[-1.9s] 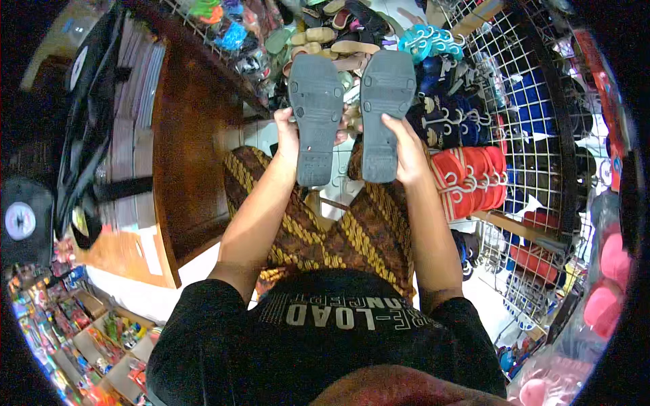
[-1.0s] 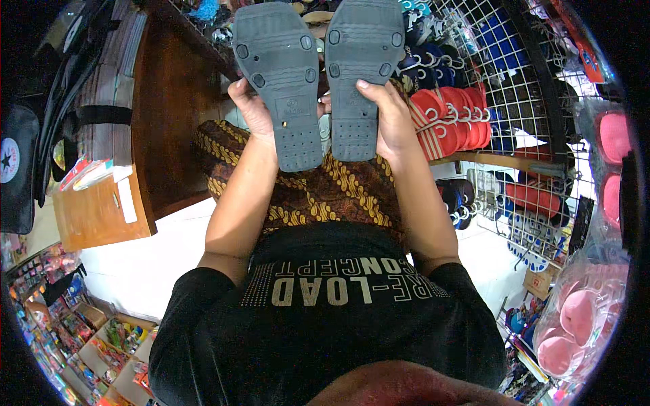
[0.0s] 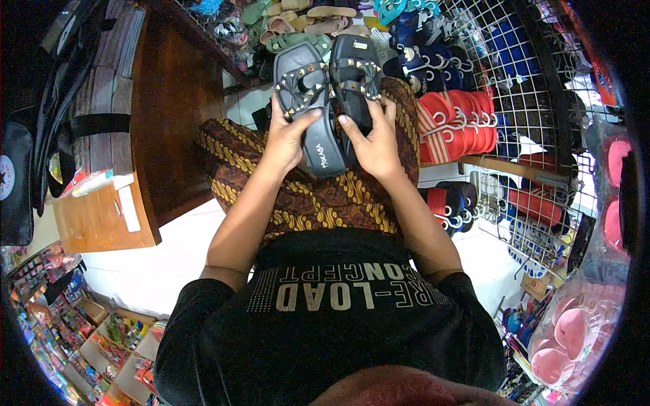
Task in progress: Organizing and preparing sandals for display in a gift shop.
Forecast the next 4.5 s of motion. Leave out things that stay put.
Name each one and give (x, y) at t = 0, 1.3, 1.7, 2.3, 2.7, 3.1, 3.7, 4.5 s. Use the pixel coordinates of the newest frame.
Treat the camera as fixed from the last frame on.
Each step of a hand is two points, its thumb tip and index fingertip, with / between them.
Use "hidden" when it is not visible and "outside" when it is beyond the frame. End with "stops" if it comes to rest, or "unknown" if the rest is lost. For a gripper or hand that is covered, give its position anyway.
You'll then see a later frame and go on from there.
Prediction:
black studded sandal: (308, 110) (278, 94) (244, 108) (232, 145) (232, 145) (258, 104) (299, 112) (301, 136)
black studded sandal with sticker: (355, 96) (314, 78) (287, 96) (279, 164) (279, 160) (296, 100) (348, 111) (347, 152)
white plastic sandal hanger: hidden hidden hidden hidden hidden (344, 35) (339, 122) (324, 146)
left hand: (320, 111)/(292, 81) (247, 82)/(296, 67) (275, 94)/(292, 90) (266, 146)/(279, 149) (268, 145)/(281, 148) (287, 101)/(304, 104) (297, 88)/(329, 82) (327, 142)/(330, 113)
right hand: (342, 121)/(360, 97) (315, 102)/(325, 77) (352, 11)/(346, 14) (365, 69)/(367, 71) (364, 73)/(366, 77) (362, 39)/(364, 38) (368, 68)/(361, 67) (346, 103)/(346, 93)

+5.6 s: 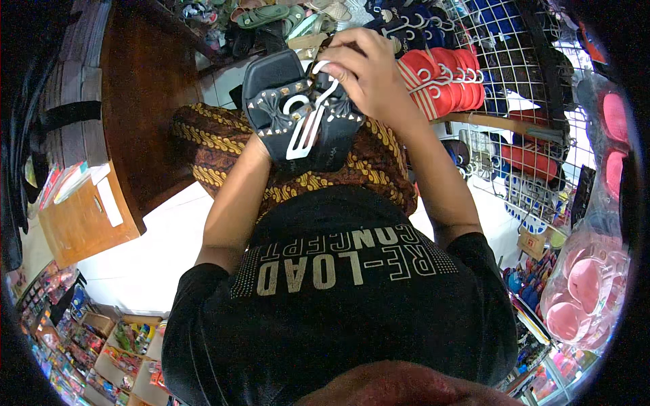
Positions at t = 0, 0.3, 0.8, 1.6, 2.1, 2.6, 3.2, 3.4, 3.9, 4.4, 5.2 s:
black studded sandal: (277, 114) (282, 108) (295, 114) (289, 119) (276, 124) (298, 82) hidden hidden hidden (399, 21) (364, 25)
black studded sandal with sticker: (336, 122) (343, 115) (355, 116) (353, 118) (353, 116) (366, 115) (417, 114) (432, 115) (461, 116) (459, 61) (418, 60)
white plastic sandal hanger: (313, 115) (320, 106) (331, 105) (331, 108) (324, 108) (373, 79) (429, 52) (434, 63) (443, 87) (415, 17) outside
left hand: (321, 128)/(318, 93) (287, 107)/(322, 81) (252, 110)/(303, 69) (264, 57)/(330, 59) (273, 58)/(334, 64) (269, 45)/(311, 54) (415, 73)/(441, 38) (414, 79)/(428, 68) (427, 99)/(439, 92) (431, 48)/(441, 27) (396, 30)/(403, 17)
right hand: (328, 71)/(327, 57) (337, 54)/(336, 45) (348, 51)/(345, 43) (341, 56)/(341, 42) (329, 54)/(329, 42) (387, 57)/(387, 37) (459, 54)/(466, 41) (446, 78)/(452, 61) (458, 101)/(469, 89) (449, 101)/(461, 54) (391, 107)/(392, 73)

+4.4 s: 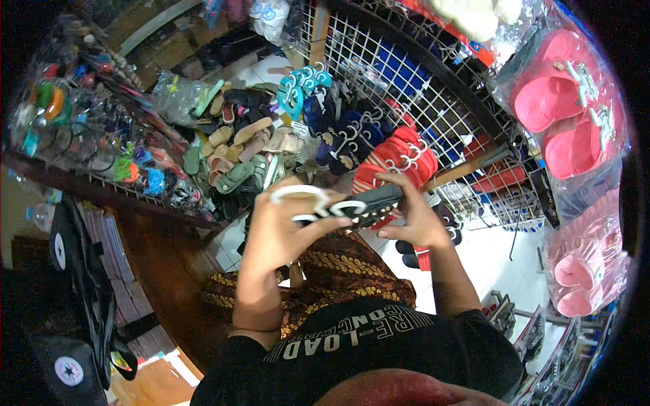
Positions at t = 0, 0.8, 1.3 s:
black studded sandal: (310, 218) (293, 230) hidden
black studded sandal with sticker: (368, 205) (346, 211) (389, 216)
white plastic sandal hanger: (319, 206) (293, 195) (386, 185)
left hand: (339, 221)/(338, 200) (314, 219)/(314, 204) (384, 208)/(377, 194)
right hand: (377, 234)/(373, 184) (348, 248)/(339, 218) (389, 201)/(391, 183)

